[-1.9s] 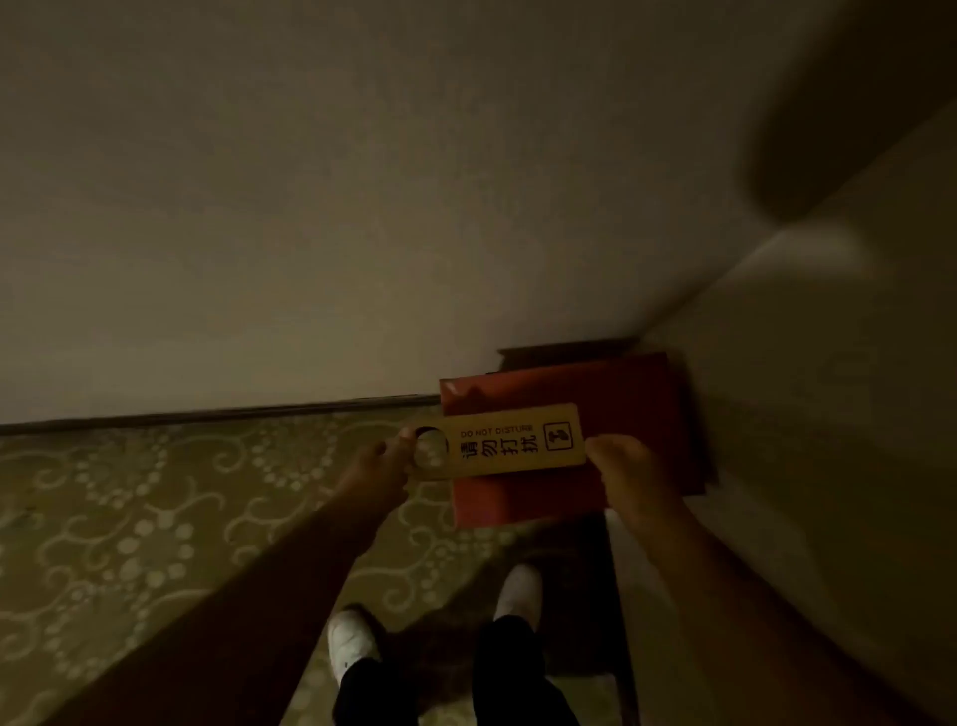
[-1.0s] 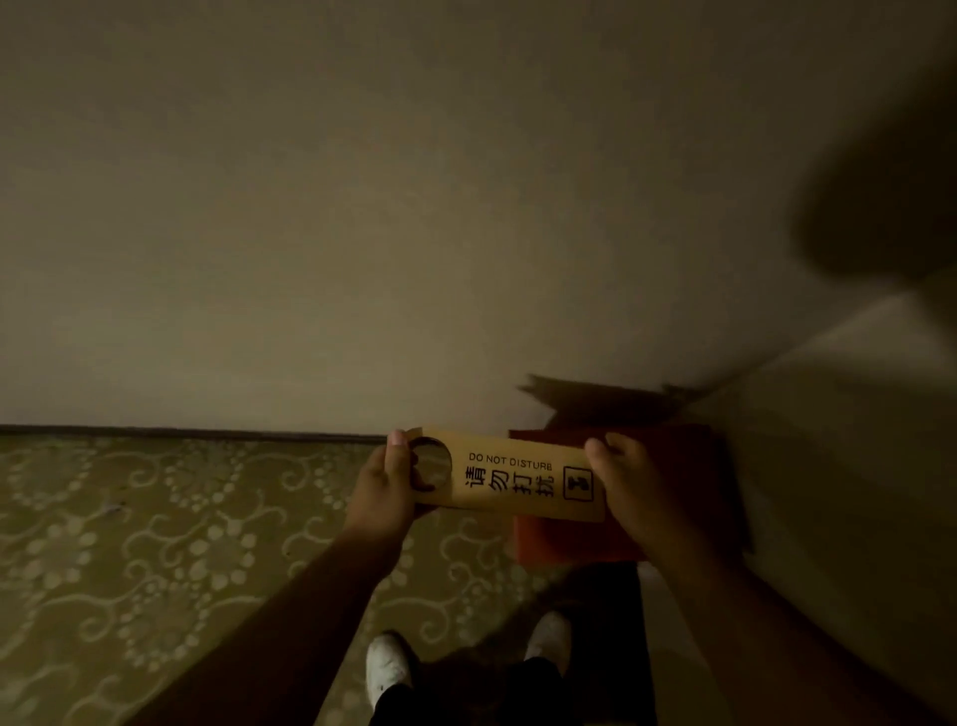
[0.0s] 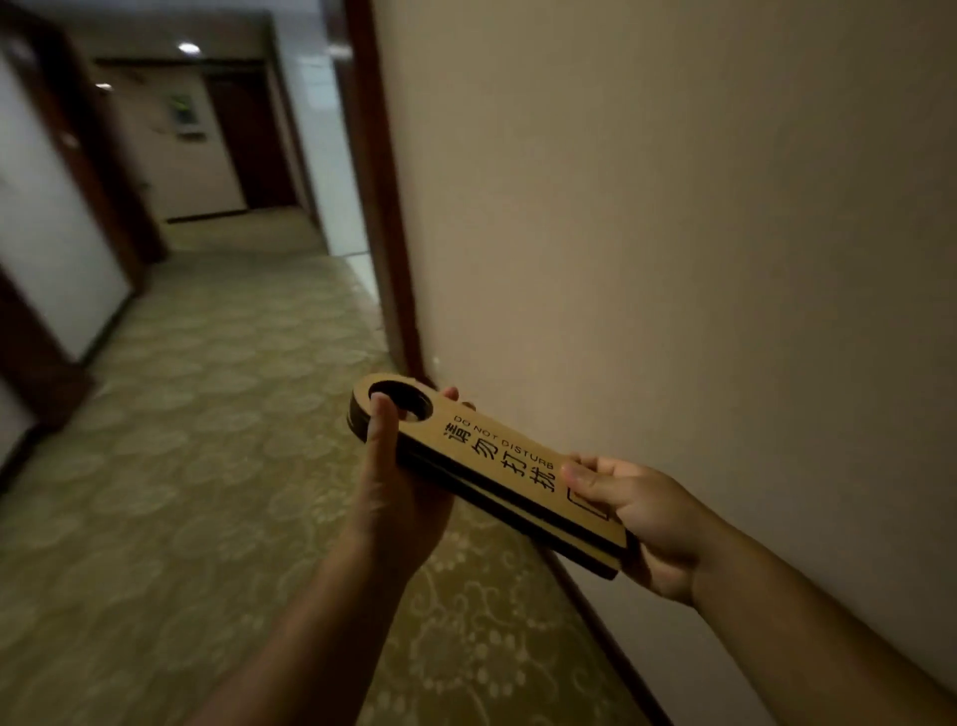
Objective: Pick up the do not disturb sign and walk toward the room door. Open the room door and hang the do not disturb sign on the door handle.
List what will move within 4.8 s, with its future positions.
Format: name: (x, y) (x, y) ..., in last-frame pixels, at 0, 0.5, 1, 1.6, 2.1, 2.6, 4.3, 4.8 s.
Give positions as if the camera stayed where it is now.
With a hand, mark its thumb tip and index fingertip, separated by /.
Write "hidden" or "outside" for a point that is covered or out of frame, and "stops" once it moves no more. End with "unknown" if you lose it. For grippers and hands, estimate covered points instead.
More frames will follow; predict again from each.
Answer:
stack of yellow do not disturb signs: (490, 472) outside hidden hidden hidden hidden hidden hidden
left hand: (391, 396)/(441, 389) outside unknown
right hand: (562, 475)/(548, 475) outside unknown

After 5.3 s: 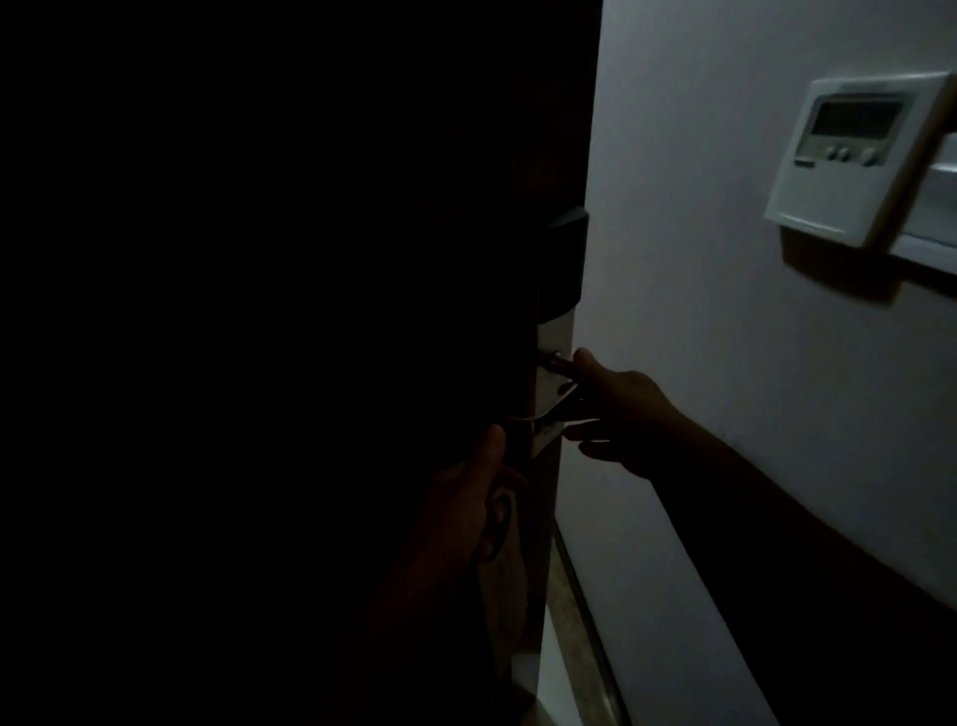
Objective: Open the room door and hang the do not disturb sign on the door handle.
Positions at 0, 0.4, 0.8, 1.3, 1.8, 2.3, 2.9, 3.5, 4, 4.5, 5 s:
stack of yellow do not disturb signs: (505, 576) (448, 451) (380, 391) (295, 366) (251, 346) (241, 352) (224, 356) (202, 360) (197, 353) (212, 354) (227, 353)
dark red wooden door with metal lever handle: (299, 359) (286, 313) (219, 307) (115, 305) (51, 329) (16, 368) outside outside outside outside outside
left hand: (491, 428)/(519, 465) (428, 344)/(452, 370) (338, 322)/(374, 344) (246, 301)/(282, 335) (182, 301)/(219, 324) (150, 303)/(184, 327) (132, 300)/(164, 327) (107, 299)/(141, 327) (102, 305)/(132, 323) (139, 334)/(135, 324) (151, 326)/(145, 319)
right hand: (578, 347)/(562, 396) (467, 310)/(466, 348) (372, 284)/(377, 319) (277, 274)/(285, 303) (213, 282)/(222, 307) (177, 278)/(182, 305) (160, 275)/(170, 301) (137, 275)/(149, 300) (138, 274)/(140, 303) (228, 371)/(170, 359) (228, 366)/(173, 347)

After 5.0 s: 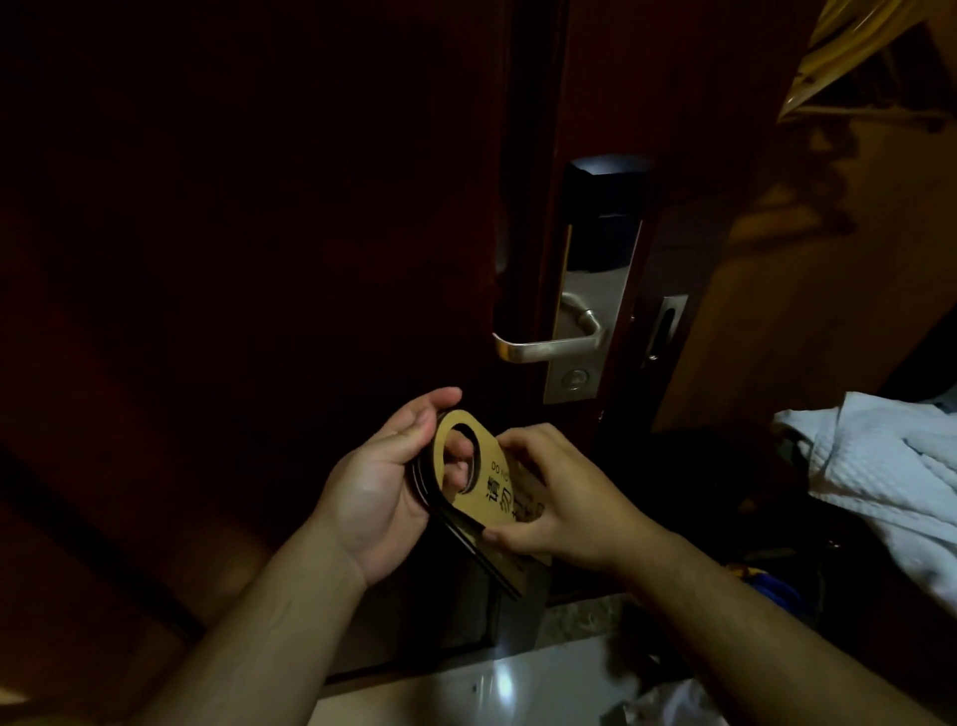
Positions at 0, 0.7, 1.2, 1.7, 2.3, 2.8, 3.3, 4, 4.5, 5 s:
stack of yellow do not disturb signs: (467, 536) (403, 509) (438, 461) (515, 458) (504, 447) (466, 462) (455, 551) (355, 643) outside outside
single yellow do not disturb sign: (493, 494) (526, 420) (587, 400) (589, 382) hidden hidden hidden hidden hidden hidden
dark red wooden door with metal lever handle: (351, 329) (351, 329) (351, 329) (387, 296) (394, 285) (423, 277) (416, 280) (394, 317) (356, 368) (130, 572)
left hand: (435, 415)/(466, 393) (391, 400)/(422, 401) (453, 353)/(483, 380) (527, 321)/(547, 362) (515, 313)/(538, 368) (518, 335)/(535, 400) (512, 395)/(530, 482) (511, 515)/(464, 602) (467, 681)/outside outside
right hand: (484, 533)/(489, 438) (531, 402)/(533, 372) (612, 366)/(600, 365) (634, 342)/(627, 355) (594, 299)/(568, 351) (603, 322)/(579, 369) (635, 393)/(598, 446) (676, 530)/(618, 566) outside unknown

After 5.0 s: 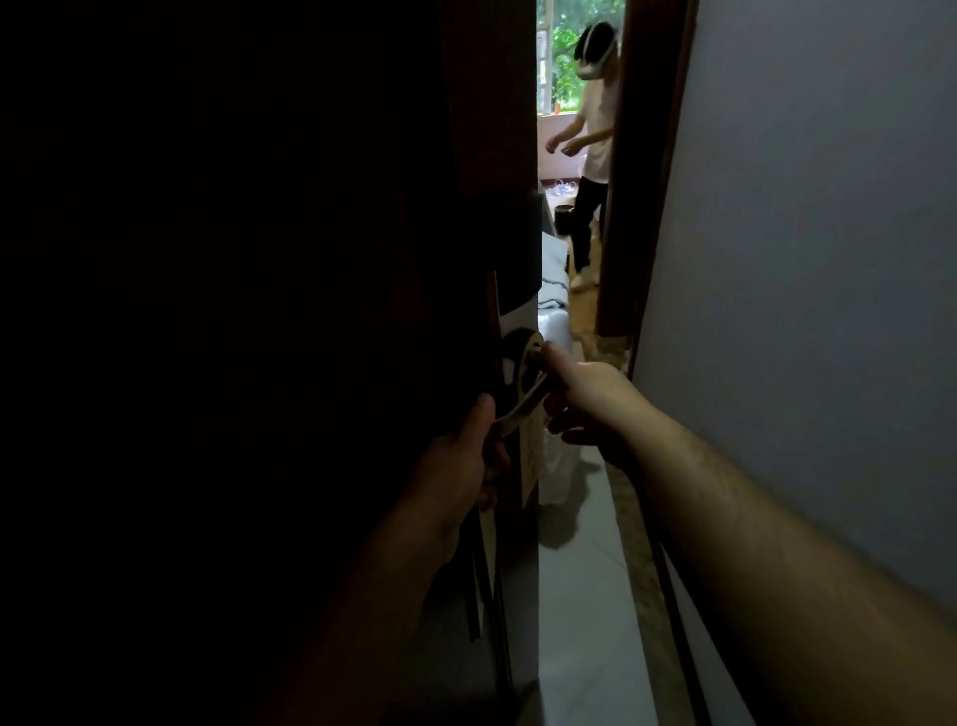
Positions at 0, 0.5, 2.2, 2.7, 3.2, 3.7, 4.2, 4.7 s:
stack of yellow do not disturb signs: (480, 554) outside hidden hidden hidden hidden hidden hidden
dark red wooden door with metal lever handle: (284, 359) (353, 464) hidden hidden hidden hidden hidden hidden
left hand: (487, 393)/(510, 437) (613, 491)/(640, 558) unknown
right hand: (546, 335)/(535, 377) (696, 430)/(685, 489) unknown

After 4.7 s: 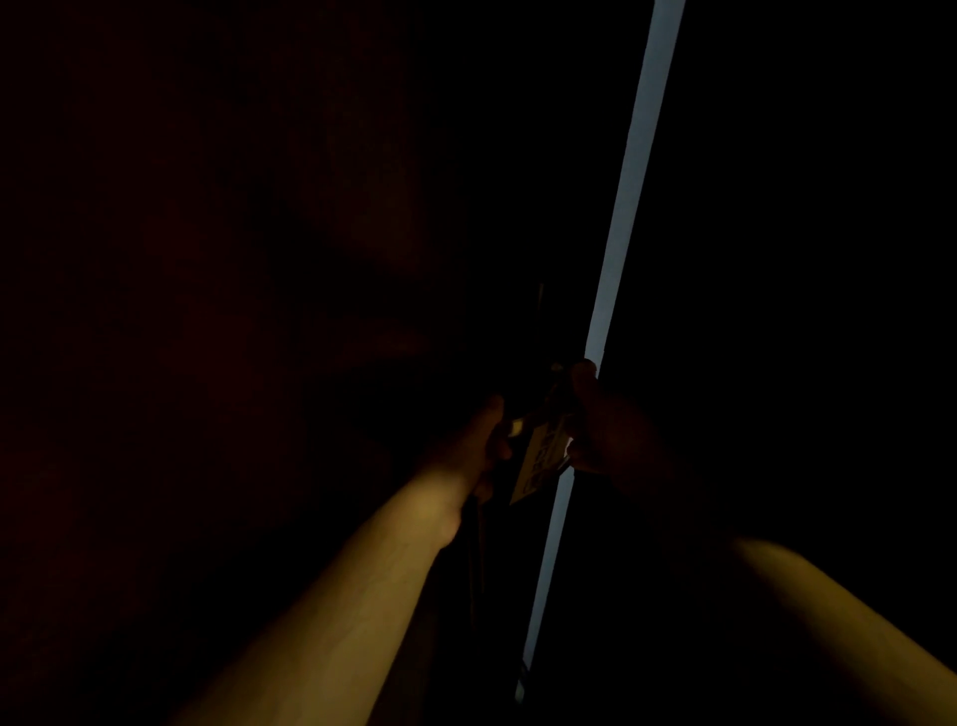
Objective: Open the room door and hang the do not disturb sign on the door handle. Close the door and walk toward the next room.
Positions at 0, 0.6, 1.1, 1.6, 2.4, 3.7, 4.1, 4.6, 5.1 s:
stack of yellow do not disturb signs: (477, 546) (442, 600) outside hidden hidden outside outside outside outside
dark red wooden door with metal lever handle: (314, 359) (252, 362) (330, 437) (330, 437) hidden hidden hidden hidden hidden
left hand: (493, 390)/(511, 420) (486, 417)/(495, 451) (622, 546)/(627, 626) unknown
right hand: (577, 370)/(567, 406) (587, 388)/(562, 429) (838, 550)/(801, 611) unknown

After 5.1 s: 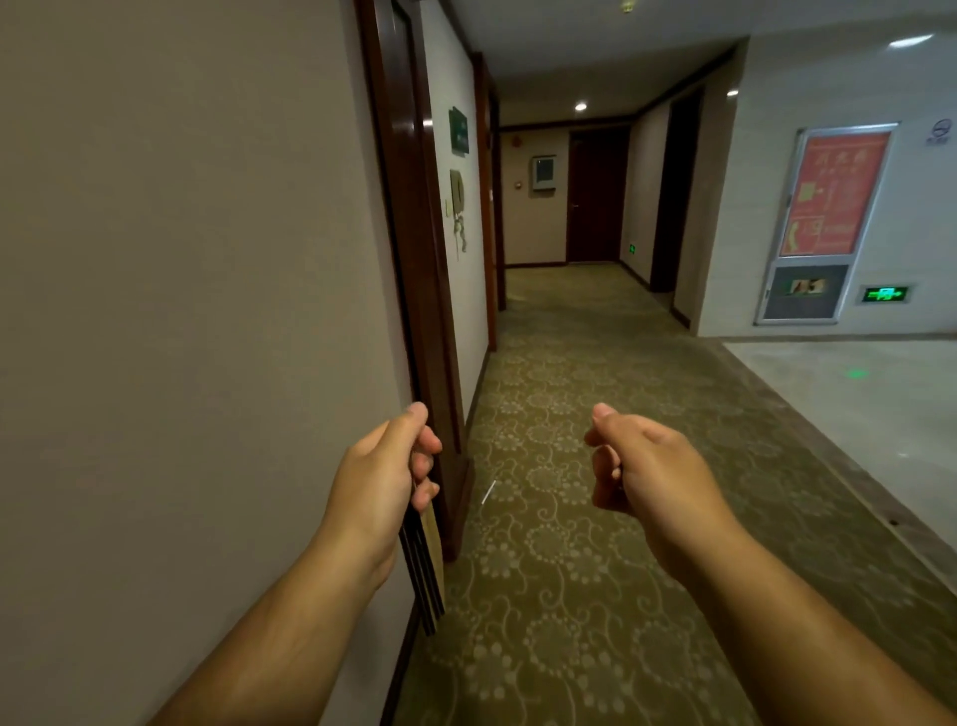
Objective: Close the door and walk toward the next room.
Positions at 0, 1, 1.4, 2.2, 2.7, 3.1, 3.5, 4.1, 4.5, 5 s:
stack of yellow do not disturb signs: (423, 551) (482, 317) (507, 277) (503, 257) (505, 245) (502, 243) (506, 236) (513, 233) (523, 224) (520, 224)
left hand: (414, 404)/(434, 447) (482, 264)/(489, 281) (500, 237)/(509, 251) (502, 229)/(506, 238) (502, 220)/(506, 227) (499, 220)/(503, 227) (503, 217)/(506, 222) (509, 217)/(512, 223) (520, 210)/(523, 215) (515, 209)/(518, 215)
right hand: (597, 406)/(580, 443) (556, 261)/(547, 278) (562, 239)/(555, 252) (548, 223)/(544, 235) (540, 217)/(537, 226) (535, 219)/(532, 226) (534, 214)/(531, 221) (539, 213)/(536, 220) (548, 206)/(546, 212) (539, 204)/(537, 211)

